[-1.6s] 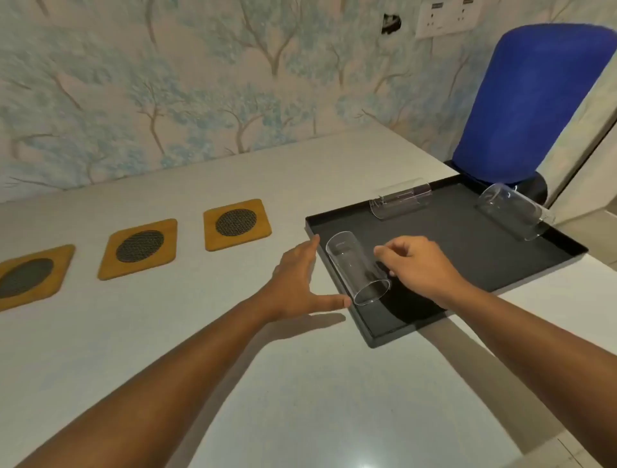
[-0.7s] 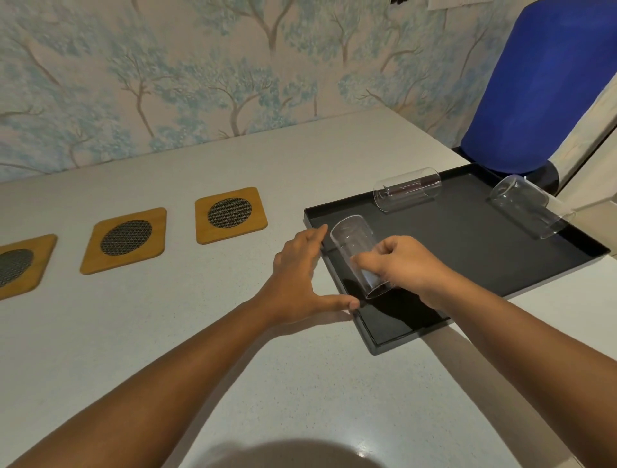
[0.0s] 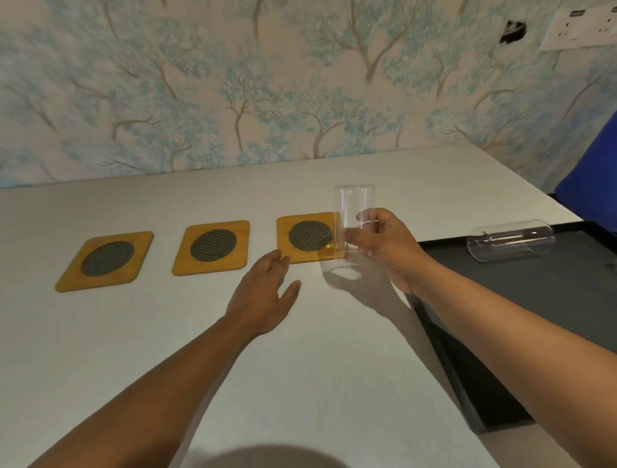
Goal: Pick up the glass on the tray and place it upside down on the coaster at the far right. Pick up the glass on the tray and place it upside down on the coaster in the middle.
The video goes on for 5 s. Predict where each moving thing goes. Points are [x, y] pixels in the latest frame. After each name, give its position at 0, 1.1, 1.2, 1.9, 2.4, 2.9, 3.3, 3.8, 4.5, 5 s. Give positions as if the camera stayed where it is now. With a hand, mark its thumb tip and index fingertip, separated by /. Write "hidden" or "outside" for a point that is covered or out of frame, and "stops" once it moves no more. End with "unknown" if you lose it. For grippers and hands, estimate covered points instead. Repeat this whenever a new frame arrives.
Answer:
clear drinking glass: [355, 221] [311, 211] stops
clear drinking glass: [511, 241] [511, 241] [511, 241] [511, 241] [511, 241] [497, 247] [490, 249] [486, 239] [310, 256] [216, 229]
left hand: [298, 281]/[285, 256] [300, 280]/[289, 254] [300, 280]/[289, 253] [299, 280]/[288, 253] [301, 287]/[295, 267] [411, 273]/[409, 261] [422, 273]/[412, 254] [425, 271]/[411, 243] [213, 284]/[210, 267] [165, 279]/[164, 259]
right hand: [340, 233]/[353, 220] [299, 229]/[318, 201] [299, 228]/[319, 201] [299, 229]/[321, 203] [351, 228]/[374, 187] [502, 259]/[492, 207] [525, 257]/[489, 218] [514, 255]/[485, 217] [308, 285]/[293, 234] [203, 252]/[211, 206]

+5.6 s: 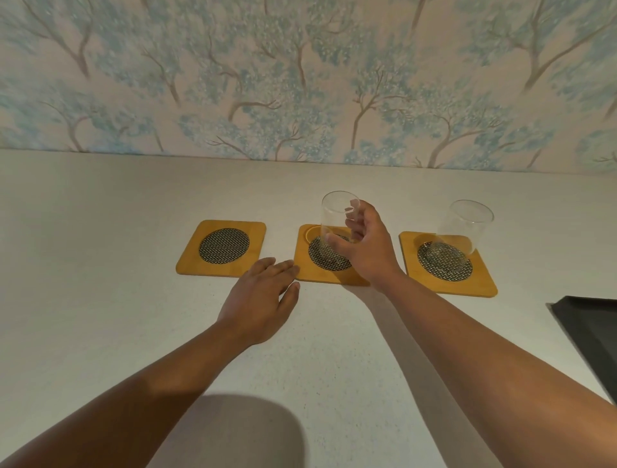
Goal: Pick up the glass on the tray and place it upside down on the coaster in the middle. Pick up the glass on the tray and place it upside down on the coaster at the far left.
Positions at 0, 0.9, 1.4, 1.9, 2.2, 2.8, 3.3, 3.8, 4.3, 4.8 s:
clear drinking glass: outside outside outside outside outside outside outside outside outside [493, 282]
left hand: [294, 283]/[296, 266] [294, 285]/[295, 267] [296, 285]/[296, 266] [296, 284]/[296, 266] [300, 291]/[300, 273] outside outside outside outside [451, 341]/[443, 321]
right hand: [326, 238]/[351, 205] [322, 251]/[350, 218] [323, 251]/[353, 217] [320, 248]/[371, 204] [348, 260]/[374, 217] outside outside outside outside [533, 317]/[547, 276]

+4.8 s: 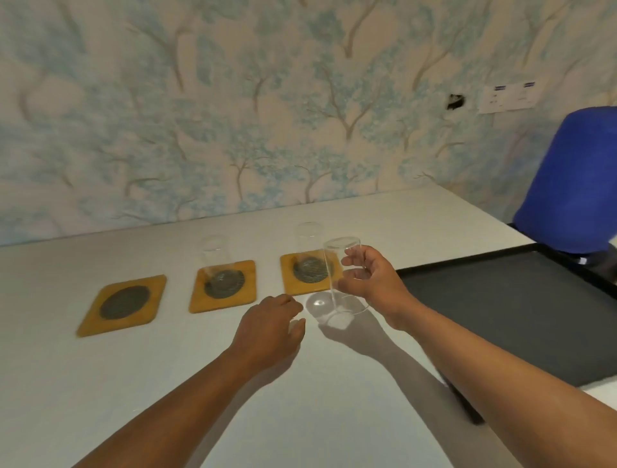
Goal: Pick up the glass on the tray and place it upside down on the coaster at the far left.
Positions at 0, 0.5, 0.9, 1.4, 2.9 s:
clear drinking glass: [346, 275] [121, 309] [83, 285] [87, 279] [92, 279]
left hand: [302, 320]/[302, 309] [113, 351]/[116, 352] [101, 331]/[99, 316] [105, 323]/[102, 311] [109, 322]/[103, 310]
right hand: [336, 286]/[345, 259] [146, 323]/[161, 291] [107, 299]/[132, 266] [107, 295]/[134, 261] [111, 304]/[147, 260]

